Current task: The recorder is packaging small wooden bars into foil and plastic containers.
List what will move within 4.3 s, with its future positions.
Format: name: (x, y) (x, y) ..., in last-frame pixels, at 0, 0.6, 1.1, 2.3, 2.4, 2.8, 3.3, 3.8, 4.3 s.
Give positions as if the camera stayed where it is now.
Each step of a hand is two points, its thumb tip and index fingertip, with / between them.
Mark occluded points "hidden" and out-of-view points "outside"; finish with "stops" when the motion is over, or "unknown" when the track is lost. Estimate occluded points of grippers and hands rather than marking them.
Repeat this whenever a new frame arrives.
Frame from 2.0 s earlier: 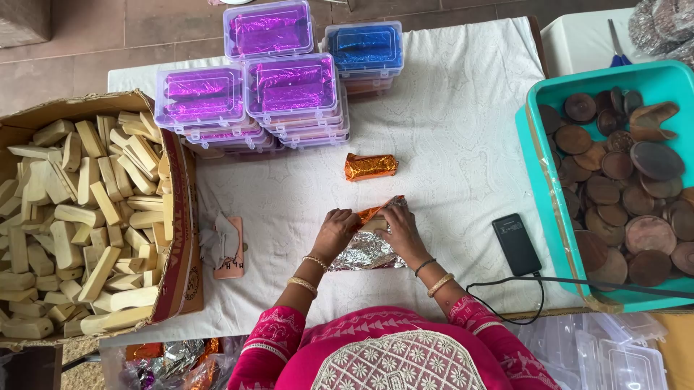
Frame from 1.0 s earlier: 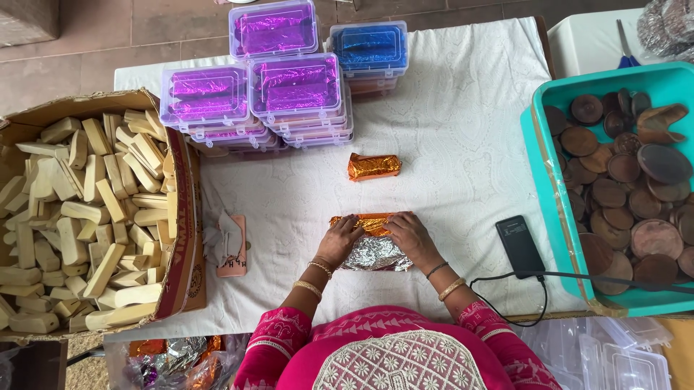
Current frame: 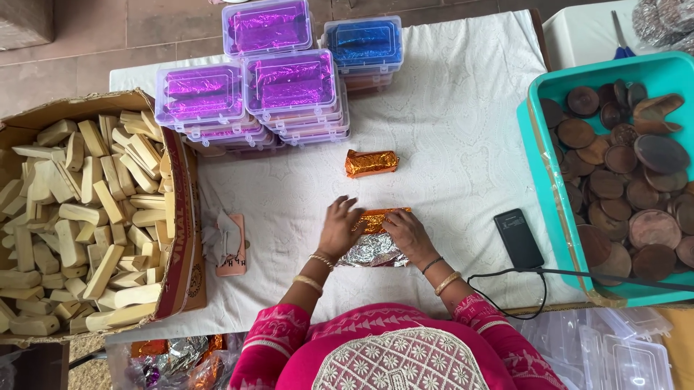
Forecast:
left hand: (368, 224)/(364, 211) (369, 232)/(369, 209) (365, 235)/(367, 212) (359, 238)/(361, 213) (357, 238)/(361, 214) (357, 239)/(361, 218) (359, 242)/(363, 219) (357, 241)/(365, 222) (360, 246)/(367, 227)
right hand: (390, 229)/(385, 223) (404, 225)/(402, 226) (378, 233)/(374, 211) (383, 231)/(371, 212) (382, 231)/(371, 214) (382, 236)/(373, 216) (381, 233)/(375, 218) (383, 236)/(377, 221) (402, 227)/(391, 220)

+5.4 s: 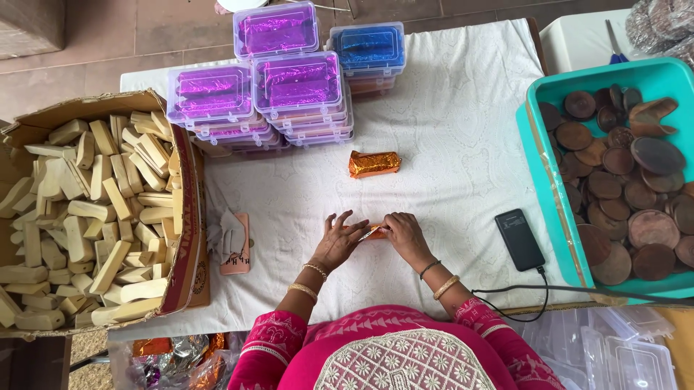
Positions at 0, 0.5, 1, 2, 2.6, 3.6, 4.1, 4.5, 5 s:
left hand: (362, 243)/(370, 229) (352, 229)/(347, 227) (355, 235)/(356, 233) (363, 236)/(378, 221) (362, 236)/(379, 219) (361, 236)/(376, 221) (363, 237)/(372, 226) (347, 244)/(354, 225) (350, 237)/(352, 219)
right hand: (382, 228)/(387, 227) (380, 228)/(383, 225) (380, 228)/(380, 223) (398, 217)/(397, 212) (400, 230)/(391, 221) (377, 242)/(378, 216) (374, 241)/(376, 225) stops

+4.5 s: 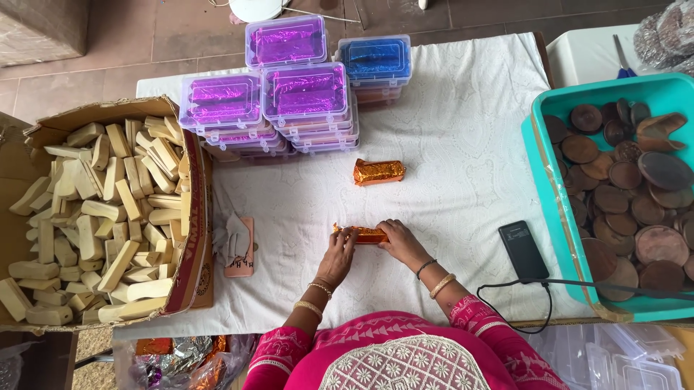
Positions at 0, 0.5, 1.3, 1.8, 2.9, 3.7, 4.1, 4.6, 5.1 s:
orange foil-wrapped wooden bar: (363, 235) (367, 235) (371, 238) (372, 234) (375, 190) (379, 187) stops
left hand: (349, 248)/(357, 229) (353, 242)/(356, 223) (349, 228)/(354, 223) (365, 245)/(360, 229) (361, 189)/(357, 181) (379, 184)/(384, 161) (378, 184)/(381, 162) (376, 183)/(378, 164) (381, 170)/(385, 163)
right hand: (377, 246)/(378, 230) (377, 247)/(379, 229) (379, 249)/(377, 230) (380, 246)/(379, 225) (383, 187)/(399, 185) (393, 181)/(399, 163) (393, 180)/(400, 163) (401, 169)/(400, 156) (393, 168)/(393, 161)

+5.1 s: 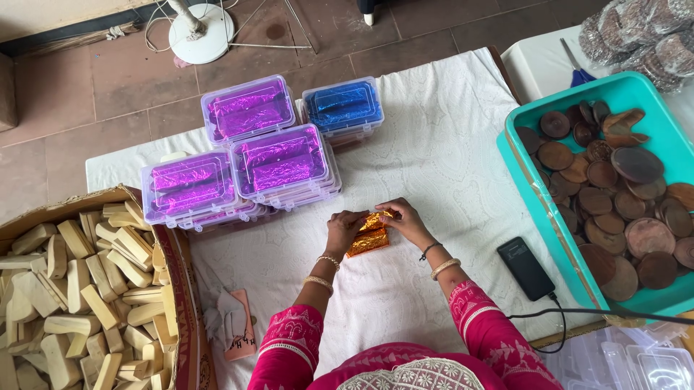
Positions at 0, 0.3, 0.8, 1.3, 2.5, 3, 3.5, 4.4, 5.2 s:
left hand: (365, 221)/(368, 212) (364, 221)/(366, 214) (362, 217)/(364, 213) (368, 224)/(367, 208) (368, 231)/(370, 221) (370, 231)/(372, 222) (374, 236)/(369, 227) (357, 222)/(362, 217) (368, 229)/(374, 214)
right hand: (378, 219)/(376, 210) (377, 219)/(380, 216) (377, 215)/(377, 211) (379, 215)/(375, 210) (382, 237)/(382, 235) (380, 239)/(382, 235) (384, 222)/(380, 222) (374, 218)/(371, 216) (394, 225)/(393, 213)

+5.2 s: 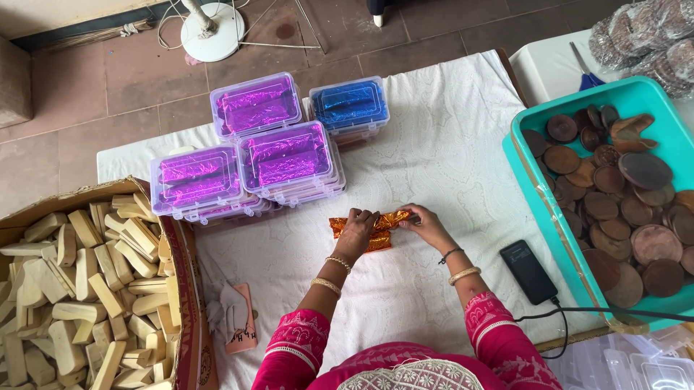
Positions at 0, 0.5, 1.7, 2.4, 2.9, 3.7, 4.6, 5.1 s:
orange foil-wrapped wooden bar: (372, 222) (368, 223) (364, 224) (363, 224) (365, 224) (373, 258) (388, 294) (391, 284)
left hand: (372, 227)/(379, 213) (375, 229)/(381, 212) (372, 232)/(373, 215) (342, 234)/(346, 220) (342, 227)/(346, 215) (362, 271)/(355, 257) (375, 299)/(372, 291) (376, 289)/(377, 276)
right hand: (398, 224)/(397, 213) (399, 213)/(403, 203) (382, 214)/(379, 210) (381, 212)/(377, 214) (381, 214)/(379, 214) (392, 251)/(390, 242) (405, 315)/(406, 310) (404, 322)/(400, 317)

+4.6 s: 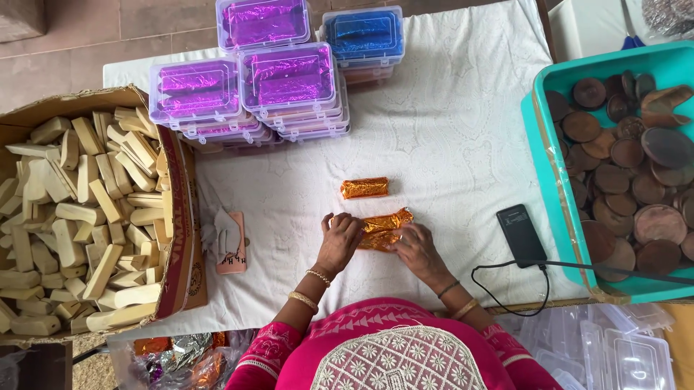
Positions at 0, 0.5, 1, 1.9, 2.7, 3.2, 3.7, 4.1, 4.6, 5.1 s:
left hand: (365, 233)/(363, 226) (367, 226)/(371, 213) (361, 222)/(363, 218) (356, 241)/(365, 233) (367, 247)/(361, 239) (377, 247)/(373, 214) (372, 250)/(371, 215) (370, 250)/(371, 215) (369, 249)/(372, 214) (374, 245)/(372, 212)
right hand: (392, 254)/(394, 249) (390, 259)/(388, 255) (385, 243)/(382, 211) (391, 235)/(387, 226) (395, 240)/(389, 234) (405, 239)/(402, 233) (391, 233)/(381, 212) (407, 229)/(398, 215) (388, 260)/(390, 238) (385, 243)/(382, 238)

